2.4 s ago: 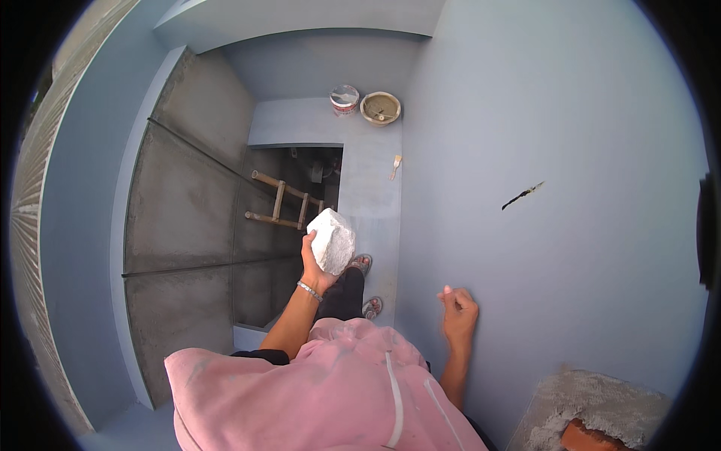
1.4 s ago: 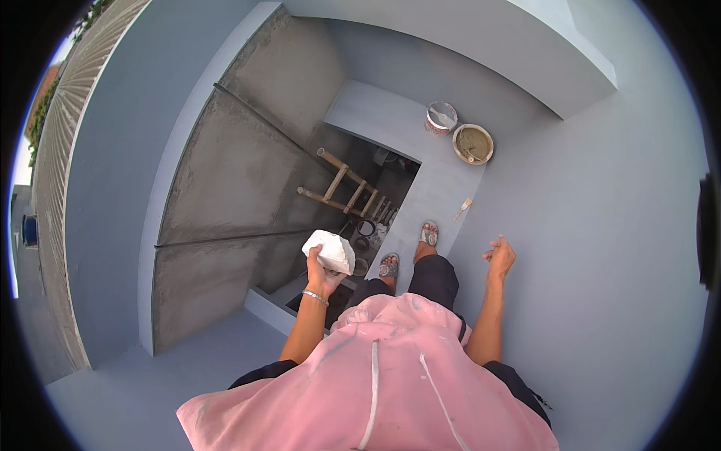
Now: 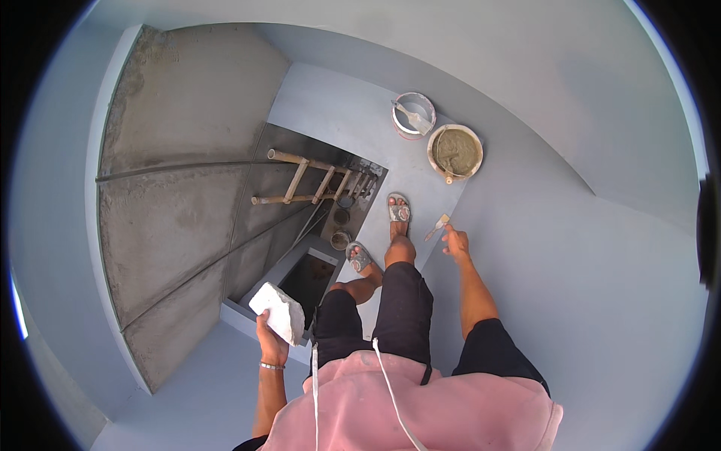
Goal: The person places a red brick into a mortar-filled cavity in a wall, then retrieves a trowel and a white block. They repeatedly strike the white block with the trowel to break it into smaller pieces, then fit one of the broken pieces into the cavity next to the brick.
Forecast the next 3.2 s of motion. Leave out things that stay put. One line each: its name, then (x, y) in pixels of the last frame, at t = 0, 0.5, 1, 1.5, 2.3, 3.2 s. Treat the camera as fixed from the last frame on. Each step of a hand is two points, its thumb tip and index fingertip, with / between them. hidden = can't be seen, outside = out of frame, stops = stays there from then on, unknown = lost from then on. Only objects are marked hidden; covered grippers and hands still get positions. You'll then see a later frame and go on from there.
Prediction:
white block: (278, 312) (338, 246) (318, 235) (340, 165) (371, 137) (371, 136)
trowel with wooden handle: (449, 166) (449, 166) (449, 166) (449, 166) (461, 174) (442, 158)
left hand: (267, 310)/(277, 300) (326, 241)/(327, 243) (302, 230)/(319, 224) (334, 158)/(343, 156) (367, 136)/(363, 136) (375, 140)/(358, 136)
right hand: (449, 229)/(446, 237) (457, 197)/(456, 200) (449, 177)/(461, 176) (470, 160)/(479, 164) (462, 182)/(465, 186) (448, 169)/(453, 161)

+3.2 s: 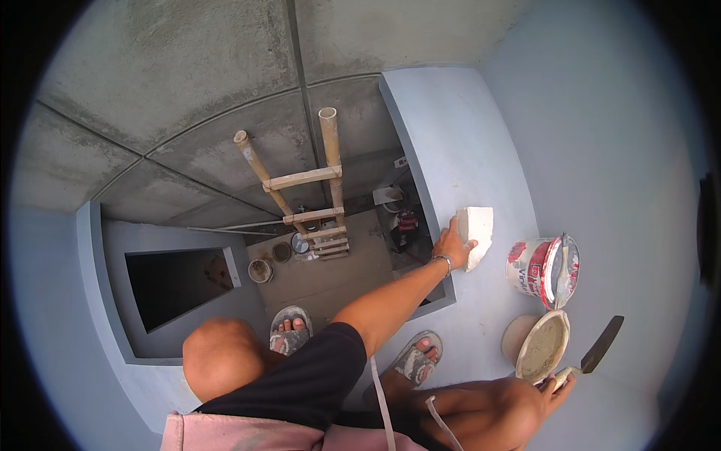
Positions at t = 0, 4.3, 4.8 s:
trowel with wooden handle: (586, 363) (527, 174) (531, 263)
right hand: (554, 372)/(565, 365) (502, 214)/(506, 221) (501, 278)/(508, 274)

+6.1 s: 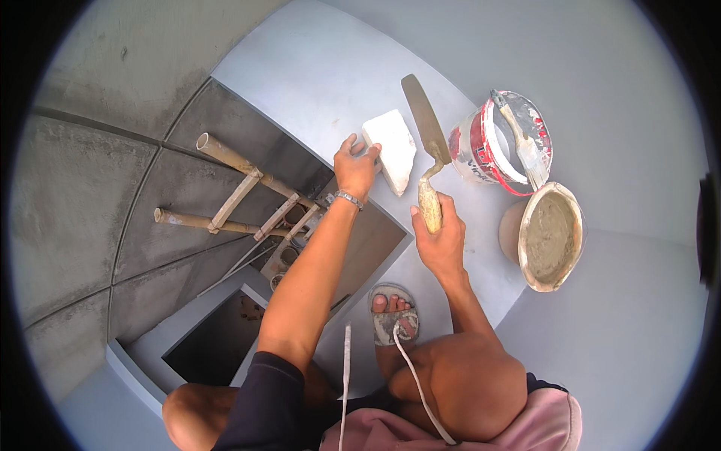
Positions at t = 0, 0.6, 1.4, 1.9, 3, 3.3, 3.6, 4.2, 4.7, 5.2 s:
white block: (391, 148) (393, 148) (319, 151) (155, 397) hidden hidden hidden hidden hidden hidden
trowel with wooden handle: (434, 158) (436, 159) (506, 195) (598, 232) hidden hidden hidden hidden hidden hidden
left hand: (379, 148)/(359, 139) (380, 151)/(375, 151) (318, 204)/(331, 156) outside/(174, 350) unknown
right hand: (416, 211)/(430, 200) (410, 206)/(422, 200) (473, 256)/(483, 255) (563, 333)/(569, 326) unknown

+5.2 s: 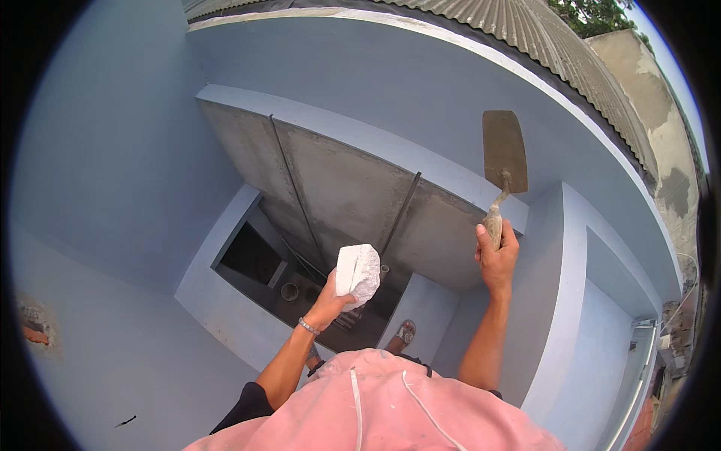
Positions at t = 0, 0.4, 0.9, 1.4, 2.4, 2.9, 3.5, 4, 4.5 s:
white block: (358, 274) (464, 140) (582, 182) (497, 261) (274, 347) (260, 345) stops
trowel with wooden handle: (505, 184) (623, 118) (644, 251) (623, 285) (359, 253) (299, 312) (285, 326) (261, 337) (261, 343)
left hand: (358, 298)/(351, 262) (465, 155)/(450, 132) (579, 193)/(574, 170) (483, 276)/(484, 250) (281, 350)/(273, 351) (267, 349)/(258, 351) (269, 351)/(260, 357) (276, 347)/(265, 354) (256, 351)/(255, 348)
right hand: (485, 223)/(488, 228) (607, 141)/(608, 154) (629, 275)/(626, 283) (606, 317)/(611, 317) (377, 264)/(378, 255) (309, 318)/(314, 318) (292, 330)/(300, 329) (269, 339)/(275, 336) (269, 343)/(273, 338)

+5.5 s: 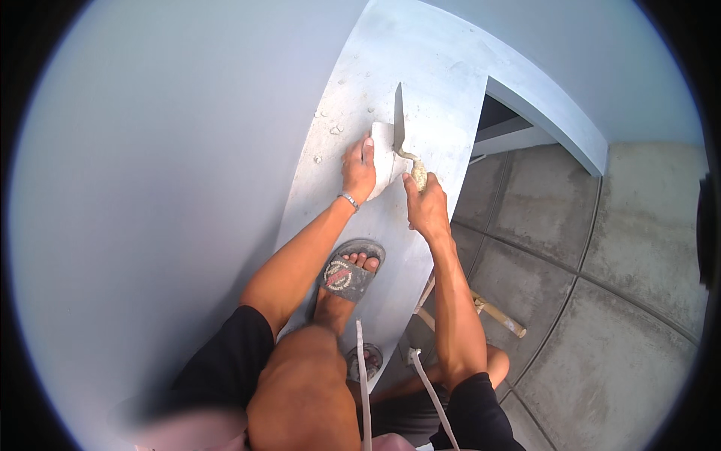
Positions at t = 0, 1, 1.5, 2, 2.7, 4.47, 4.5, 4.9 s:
white block: (385, 154) (385, 151) (386, 149) (384, 150) (385, 151) (368, 138) (366, 138) (365, 131)
trowel with wooden handle: (401, 147) (409, 155) (429, 147) (438, 152) (399, 147) (416, 168) (416, 167) (403, 175)
left hand: (368, 142)/(366, 135) (370, 144)/(366, 138) (368, 141)/(364, 135) (367, 142)/(363, 137) (369, 138)/(366, 133) (360, 89)/(355, 96) (359, 85)/(353, 97) (356, 95)/(346, 96)
right hand: (403, 176)/(415, 185) (414, 183)/(420, 195) (420, 187)/(424, 197) (422, 191)/(424, 198) (406, 171)/(419, 182) (408, 207)/(417, 201) (408, 208)/(417, 202) (398, 212)/(405, 212)

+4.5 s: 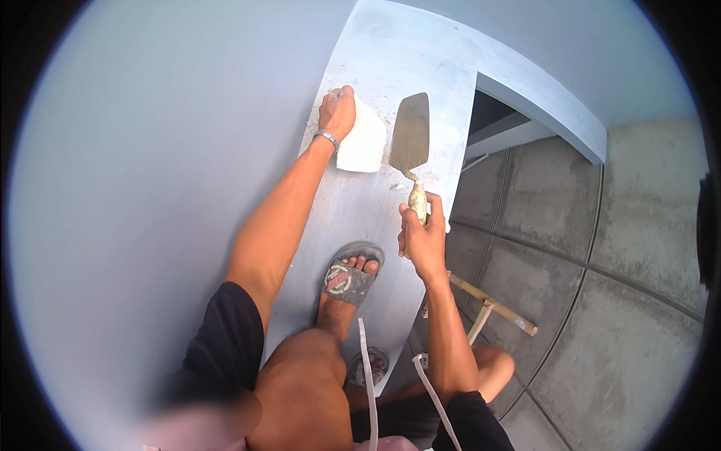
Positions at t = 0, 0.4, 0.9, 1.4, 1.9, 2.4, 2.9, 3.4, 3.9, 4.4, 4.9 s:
trowel with wooden handle: (410, 163) (399, 172) (381, 175) (374, 158) (379, 167) (403, 151) (430, 165) (420, 153) (399, 134) (383, 150) (381, 134)
left hand: (348, 87)/(346, 99) (347, 97)/(339, 98) (345, 103)/(345, 113) (341, 105)/(344, 121) (345, 104)/(344, 118) (338, 117)/(329, 112) (338, 120)/(332, 121) (336, 121)/(333, 124) (338, 121)/(334, 124) stops
right hand: (404, 206)/(414, 199) (396, 210)/(403, 210) (384, 205)/(391, 208) (376, 195)/(385, 199) (384, 196)/(392, 200) (381, 202)/(393, 201) (379, 204)/(388, 203) (375, 199)/(379, 194) (369, 183)/(373, 180) (367, 195)/(377, 191) (366, 174)/(383, 168)

